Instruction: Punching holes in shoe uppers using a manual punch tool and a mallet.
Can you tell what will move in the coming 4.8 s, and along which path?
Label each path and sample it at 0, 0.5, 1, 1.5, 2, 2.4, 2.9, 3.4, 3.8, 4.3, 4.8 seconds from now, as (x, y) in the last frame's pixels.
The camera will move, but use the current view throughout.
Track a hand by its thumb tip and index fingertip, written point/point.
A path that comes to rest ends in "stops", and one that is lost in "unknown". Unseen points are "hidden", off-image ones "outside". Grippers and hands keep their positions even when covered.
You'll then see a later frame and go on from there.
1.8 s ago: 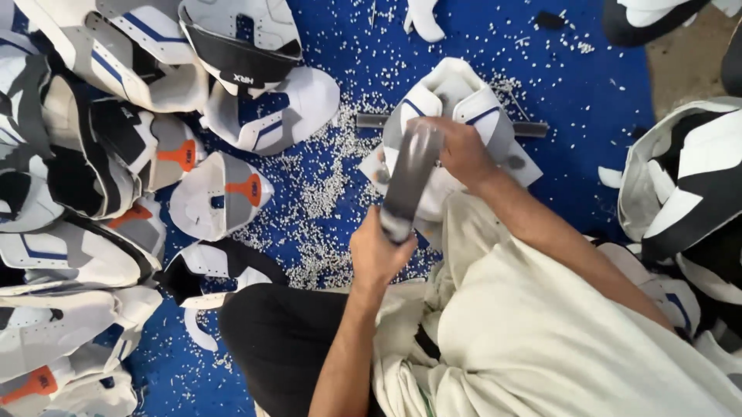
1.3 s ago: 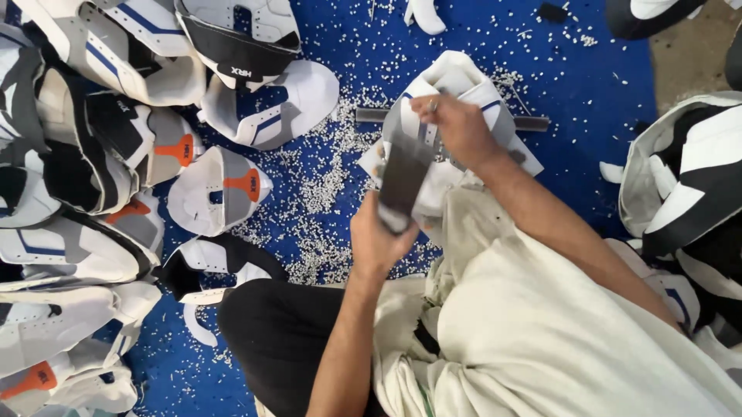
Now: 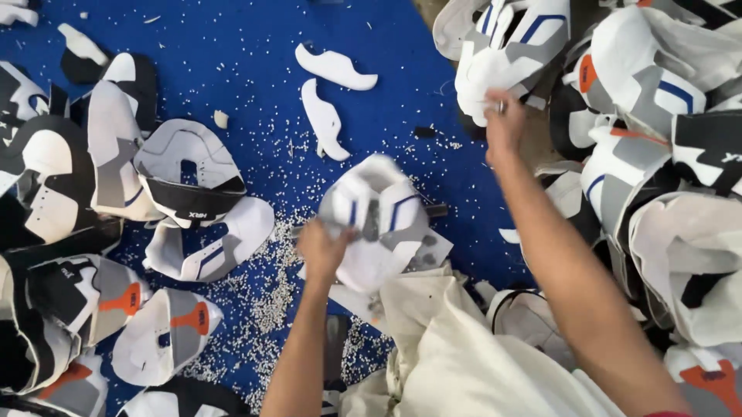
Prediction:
flat metal bar mallet with wrapped handle: (334, 353) (334, 353) (334, 353) (334, 353) (334, 353) (334, 353) (333, 341) (302, 341) (353, 329) (292, 334) (343, 277)
slim steel hole punch: (500, 108) hidden hidden hidden hidden hidden (391, 208) (378, 218) (377, 241) (378, 206) (389, 191)
white and grey shoe upper with blue stripes: (371, 222) outside hidden hidden hidden hidden hidden hidden hidden hidden hidden
white and grey shoe upper with blue stripes: (510, 52) (508, 78) (462, 87) (347, 247) (371, 203) (374, 208) (368, 226) (371, 217) (372, 220) (370, 216) (376, 208)
left hand: (355, 231)/(325, 226) (266, 318)/(267, 314) (343, 317)/(298, 288) (327, 279)/(324, 248) (353, 235)/(353, 203) (358, 266)/(376, 247) (349, 371)/(320, 333) (324, 391)/(284, 358) (380, 343)/(359, 323) (354, 372)/(316, 360) (370, 324)/(348, 318)
right hand: (492, 108)/(495, 90) (502, 131)/(519, 75) (454, 186)/(475, 113) (395, 264)/(370, 219) (409, 201)/(389, 187) (418, 252)/(394, 231) (382, 220)/(379, 218) (372, 227)/(373, 229) (376, 240)/(362, 232) (372, 211)/(368, 215) (379, 200)/(373, 201)

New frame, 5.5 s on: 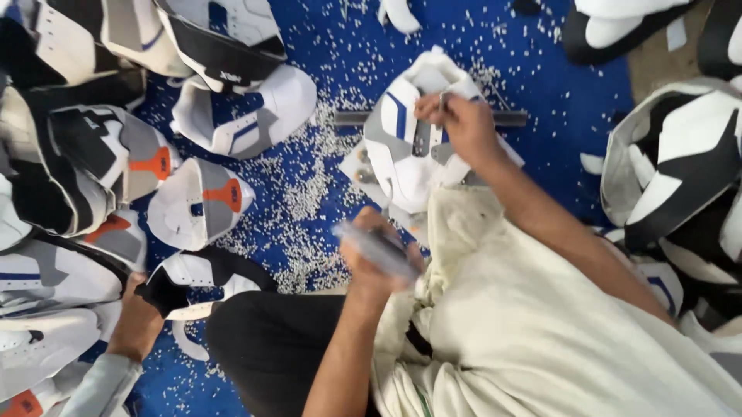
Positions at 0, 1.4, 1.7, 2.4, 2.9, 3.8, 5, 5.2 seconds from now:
flat metal bar mallet with wrapped handle: (378, 253) (404, 186) (366, 225) (378, 201) (362, 237) (354, 265) (376, 179) (362, 223)
slim steel hole punch: (442, 109) (462, 90) (433, 101) (414, 125) (406, 123) (414, 100) (401, 106) (468, 50)
white and grey shoe upper with blue stripes: (427, 130) (433, 130) (429, 132) (436, 116) (427, 118) (422, 127) (422, 137) (433, 120)
left hand: (417, 242)/(387, 213) (416, 231)/(390, 219) (391, 267)/(370, 262) (393, 242)/(372, 235) (392, 245)/(368, 237) (393, 245)/(362, 232) (389, 215)/(363, 190) (376, 272)/(350, 261)
right hand: (436, 108)/(425, 108) (453, 99)/(444, 93) (432, 97)/(427, 100) (405, 129)/(399, 125) (404, 128)/(395, 126) (405, 99)/(400, 100) (400, 104)/(395, 95) (465, 50)/(453, 57)

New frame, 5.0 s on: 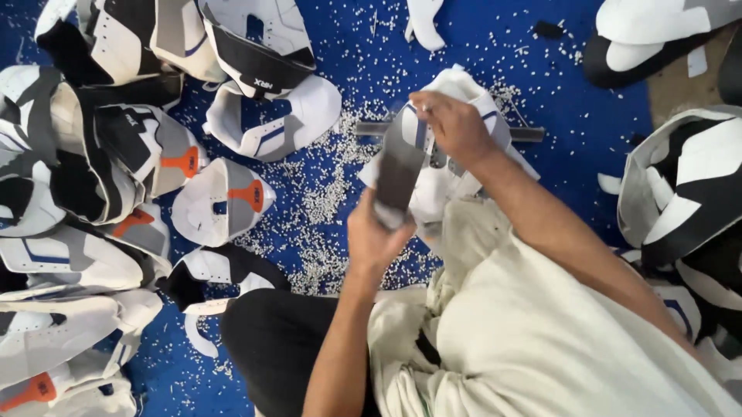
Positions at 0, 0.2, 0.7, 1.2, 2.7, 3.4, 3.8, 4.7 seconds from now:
flat metal bar mallet with wrapped handle: (398, 180) (380, 222) (385, 245) (385, 245) (385, 245) (375, 236) (393, 224) (407, 240)
slim steel hole punch: (425, 110) (495, 58) hidden hidden hidden (520, 129) (538, 127) (472, 125)
white and grey shoe upper with blue stripes: (444, 141) (456, 125) (469, 110) hidden hidden hidden hidden hidden
white and grey shoe upper with blue stripes: (661, 17) (661, 17) outside outside (464, 113) (460, 116) (459, 111) (460, 126)
left hand: (409, 215)/(384, 190) (392, 271)/(366, 260) (439, 114)/(409, 99) (360, 195)/(348, 187) (458, 198)/(453, 164) (379, 278)/(355, 236) (393, 261)/(398, 238) (409, 276)/(417, 267)
right hand: (425, 107)/(420, 99) (492, 58)/(479, 65) outside outside (493, 177)/(474, 154) (511, 128)/(498, 126) (533, 123)/(524, 119) (466, 135)/(463, 134)

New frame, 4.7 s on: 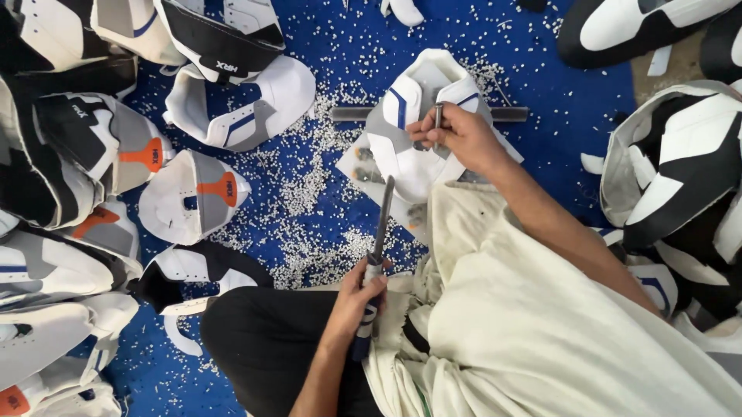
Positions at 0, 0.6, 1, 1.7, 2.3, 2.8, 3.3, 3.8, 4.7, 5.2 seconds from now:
flat metal bar mallet with wrapped handle: (378, 243) (350, 315) (368, 208) (394, 198) (389, 248) (380, 266) (327, 343) (356, 215) (354, 214) (385, 188)
slim steel hole punch: (438, 120) (433, 140) (439, 110) (443, 98) (440, 110) (444, 87) (451, 70) (428, 86) (413, 95) (413, 99)
left hand: (382, 279)/(390, 269) (403, 261)/(387, 249) (401, 262)/(365, 252) (416, 251)/(382, 227) (413, 233)/(387, 231) (417, 239)/(377, 223) (422, 268)/(370, 248) (387, 255)/(362, 252) (391, 264)/(357, 259) (395, 233)/(368, 229)
right hand: (432, 130)/(429, 130) (429, 146)/(415, 136) (436, 108)/(431, 110) (436, 96)/(432, 98) (437, 111)/(427, 108) (436, 89)/(433, 95) (445, 59)/(442, 68) (423, 81)/(422, 82) (409, 92)/(402, 99) (400, 132)/(393, 122)

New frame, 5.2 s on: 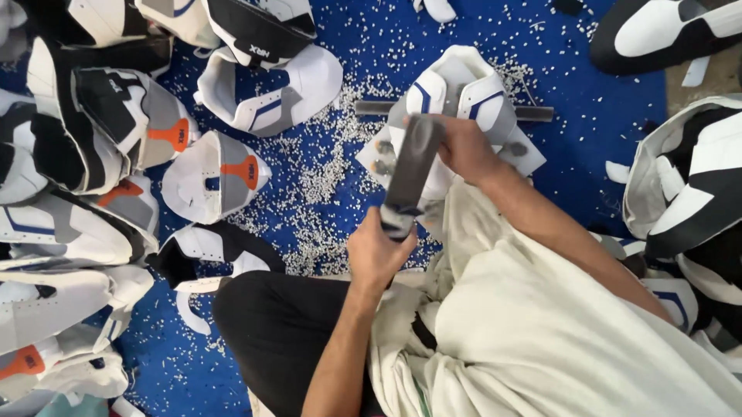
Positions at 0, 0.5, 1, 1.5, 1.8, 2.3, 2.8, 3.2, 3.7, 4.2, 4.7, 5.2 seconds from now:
flat metal bar mallet with wrapped handle: (407, 185) (405, 186) (400, 183) (403, 176) (384, 172) (373, 223) (371, 226) (370, 229) stops
slim steel hole punch: (440, 100) (439, 104) (438, 107) (429, 111) (440, 66) (505, 36) (568, 58) (631, 80) hidden hidden hidden hidden
white and grey shoe upper with blue stripes: (452, 118) (448, 128) (448, 125) (446, 131) (450, 125) (450, 125) (443, 121) outside hidden hidden hidden hidden
black and white shoe upper: (663, 29) (663, 29) (663, 29) (663, 29) (663, 29) (663, 29) (638, 16) (560, 76) (456, 126) (444, 122) (447, 110) (441, 124)
left hand: (413, 231)/(387, 225) (411, 230)/(386, 225) (410, 225)/(387, 220) (411, 222)/(391, 204) (413, 245)/(376, 224) (385, 277)/(357, 265) (424, 129)/(386, 120) (380, 136)/(342, 110) (414, 126)/(419, 95) (432, 198)/(436, 161) (425, 182)/(441, 155) (442, 212)/(451, 177)
right hand: (425, 132)/(419, 121) (427, 128)/(419, 122) (433, 103)/(427, 101) (429, 106)/(423, 98) (436, 55)/(432, 64) (510, 21)/(492, 34) (627, 49)/(651, 25) (608, 92)/(594, 76) (467, 148)/(473, 103) (490, 186)/(466, 146) (492, 173)/(474, 142) (486, 183)/(466, 162)

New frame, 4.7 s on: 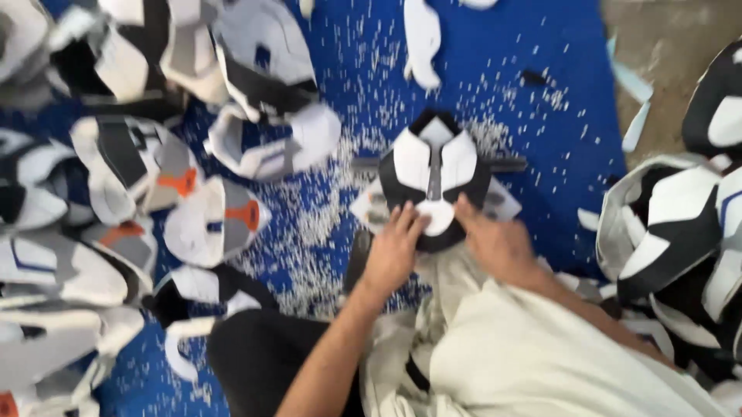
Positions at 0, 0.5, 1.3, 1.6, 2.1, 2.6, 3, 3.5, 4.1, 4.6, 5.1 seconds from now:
flat metal bar mallet with wrapped handle: (357, 266) (357, 266) (357, 266) (357, 266) (362, 284) (357, 296) (350, 292) (369, 397) (396, 269) (417, 249) (418, 241)
slim steel hole punch: hidden hidden hidden hidden (551, 204) (464, 188) (450, 197) (450, 204) (457, 183) stops
black and white shoe upper: (435, 180) (428, 190) (451, 191) (451, 191) (451, 191) (439, 198) (438, 194) (445, 193) stops
left hand: (411, 239)/(426, 216) (427, 268)/(435, 236) (409, 223)/(383, 171) (407, 214)/(390, 175) (362, 262)/(353, 235) (366, 345)/(332, 300) (358, 338)/(332, 303) (424, 351)/(386, 318) (413, 329)/(386, 314) (423, 300)/(398, 282) (422, 291)/(398, 278)
right hand: (472, 234)/(455, 206) (466, 243)/(448, 223) (522, 203)/(525, 193) (533, 199)/(525, 199) (551, 193)/(548, 187) (458, 189)/(456, 185) (445, 196)/(447, 198) (446, 207)/(435, 200) (452, 180)/(449, 183) stops

